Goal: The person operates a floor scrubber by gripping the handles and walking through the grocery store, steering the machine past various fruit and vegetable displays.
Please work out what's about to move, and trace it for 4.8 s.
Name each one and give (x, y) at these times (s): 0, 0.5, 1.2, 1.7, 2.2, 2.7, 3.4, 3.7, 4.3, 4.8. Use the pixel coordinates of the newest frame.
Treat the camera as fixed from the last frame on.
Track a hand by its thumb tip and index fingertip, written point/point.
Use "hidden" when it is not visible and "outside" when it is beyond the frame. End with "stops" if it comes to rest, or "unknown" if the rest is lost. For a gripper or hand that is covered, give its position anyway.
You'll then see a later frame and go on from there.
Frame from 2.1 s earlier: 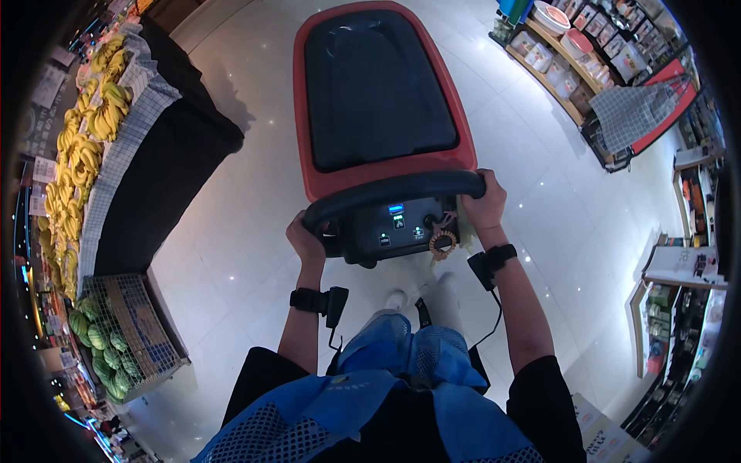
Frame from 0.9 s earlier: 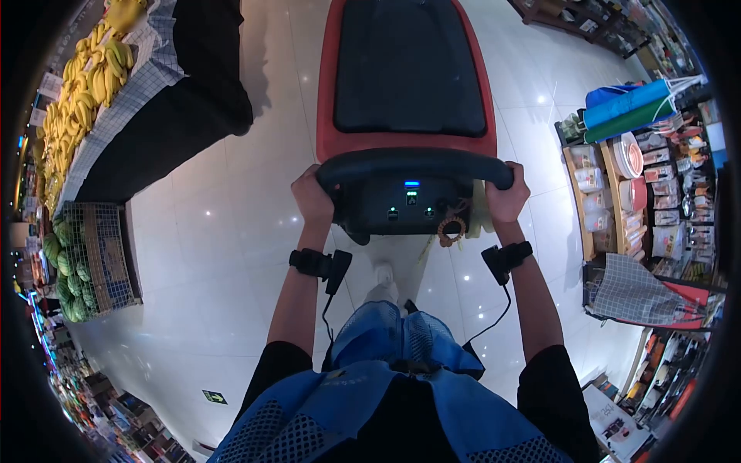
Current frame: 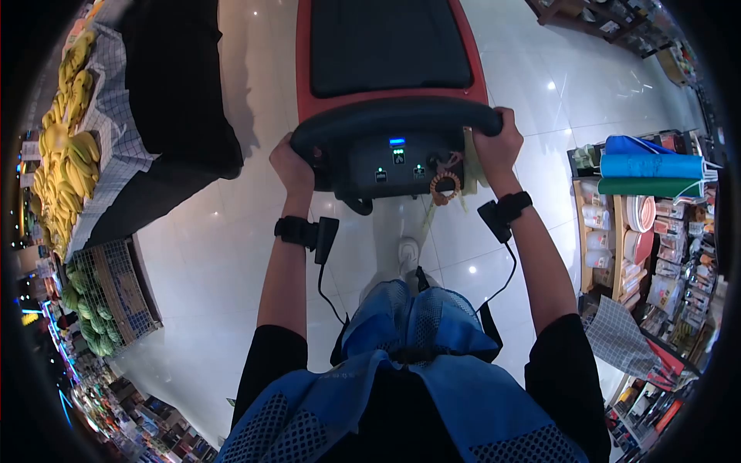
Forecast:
red and black floor scrubber: (390, 69) outside outside outside outside outside outside outside outside outside
left hand: (297, 136)/(310, 137) (312, 16)/(317, 20) outside outside outside outside outside outside outside outside
right hand: (475, 122)/(492, 111) (450, 2)/outside outside outside outside outside outside outside outside outside

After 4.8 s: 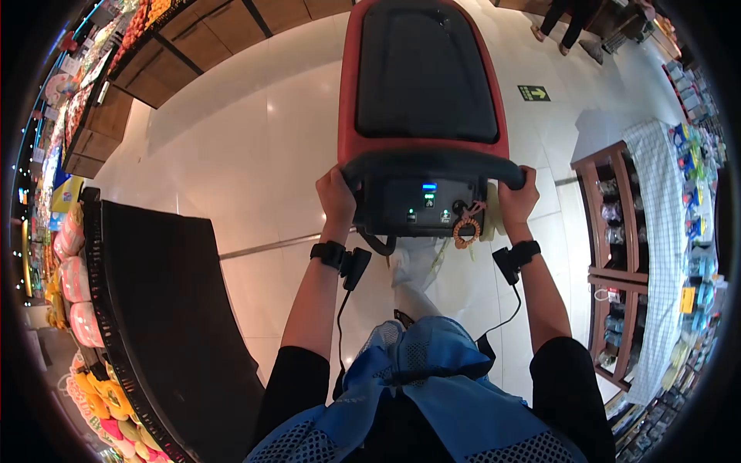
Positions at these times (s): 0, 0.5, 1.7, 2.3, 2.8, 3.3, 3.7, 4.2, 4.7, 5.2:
red and black floor scrubber: (425, 111) (407, 18) outside outside outside outside outside outside outside outside
left hand: (335, 169)/(355, 172) (337, 55)/(351, 64) outside outside outside outside outside outside outside outside
right hand: (502, 174)/(520, 167) (477, 66)/(487, 59) outside outside outside outside outside outside outside outside

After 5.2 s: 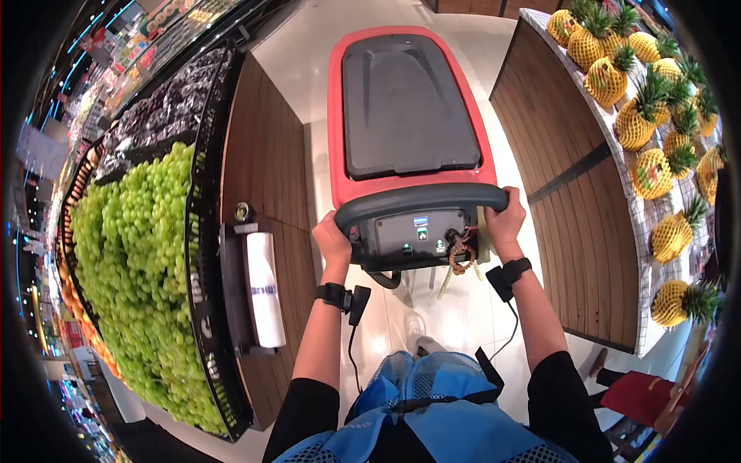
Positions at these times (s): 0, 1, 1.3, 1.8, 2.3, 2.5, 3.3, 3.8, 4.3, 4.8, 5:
red and black floor scrubber: (408, 144) (379, 3) outside outside outside outside outside outside outside stops
left hand: (334, 214)/(341, 216) (331, 30)/(340, 38) (337, 7)/(342, 12) outside outside outside outside outside outside outside outside
right hand: (489, 202)/(502, 190) (429, 28)/(435, 18) (419, 6)/outside outside outside outside outside outside outside stops

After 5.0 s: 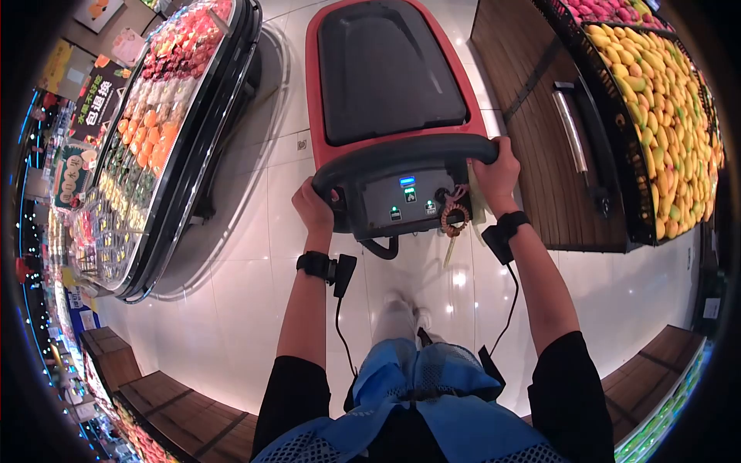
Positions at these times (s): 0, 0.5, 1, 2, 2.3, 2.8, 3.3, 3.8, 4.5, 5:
red and black floor scrubber: (395, 109) (367, 11) outside outside outside outside outside outside outside outside
left hand: (307, 178)/(328, 185) (310, 56)/(323, 62) (310, 4)/(313, 8) outside outside outside outside outside outside outside
right hand: (475, 155)/(491, 142) (436, 41)/(448, 29) outside outside outside outside outside outside outside outside

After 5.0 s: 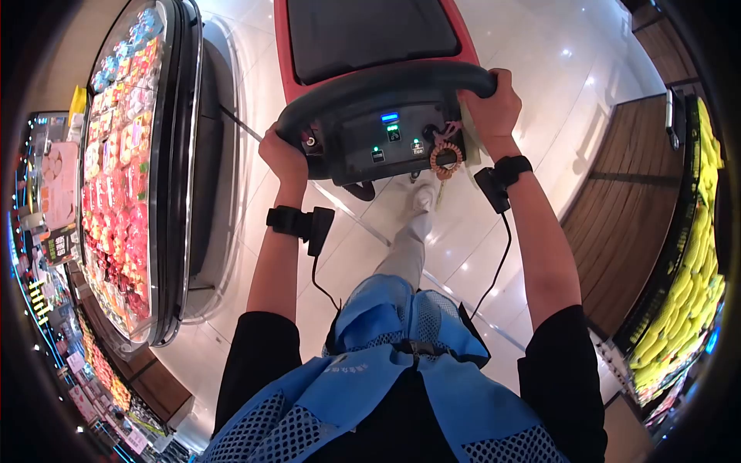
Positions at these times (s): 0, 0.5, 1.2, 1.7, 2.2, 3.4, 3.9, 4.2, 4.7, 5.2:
red and black floor scrubber: (376, 56) outside outside outside outside outside outside outside outside outside
left hand: (290, 128)/(293, 123) (332, 35)/(330, 33) outside outside outside outside outside outside outside outside
right hand: (466, 86)/(488, 74) outside outside outside outside outside outside outside outside outside

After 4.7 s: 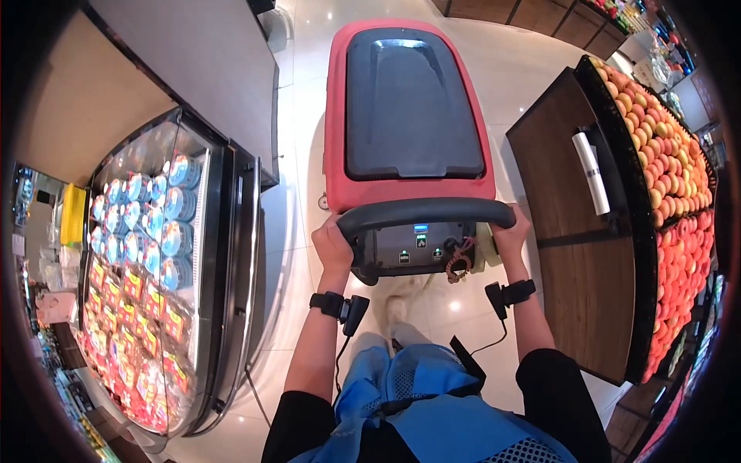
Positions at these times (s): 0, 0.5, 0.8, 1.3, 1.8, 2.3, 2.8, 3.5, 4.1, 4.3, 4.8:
red and black floor scrubber: (412, 144) (366, 71) (341, 40) (341, 7) outside outside outside outside outside outside outside
left hand: (333, 220)/(347, 223) (297, 118)/(311, 123) (282, 73)/(292, 80) (287, 25)/(296, 32) (299, 1)/(305, 10) outside outside outside outside outside outside
right hand: (488, 218)/(499, 210) (447, 137)/(454, 131) (413, 96)/(420, 92) (388, 51)/(394, 46) (377, 31)/(382, 28) (378, 15)/(383, 13) outside outside outside outside outside

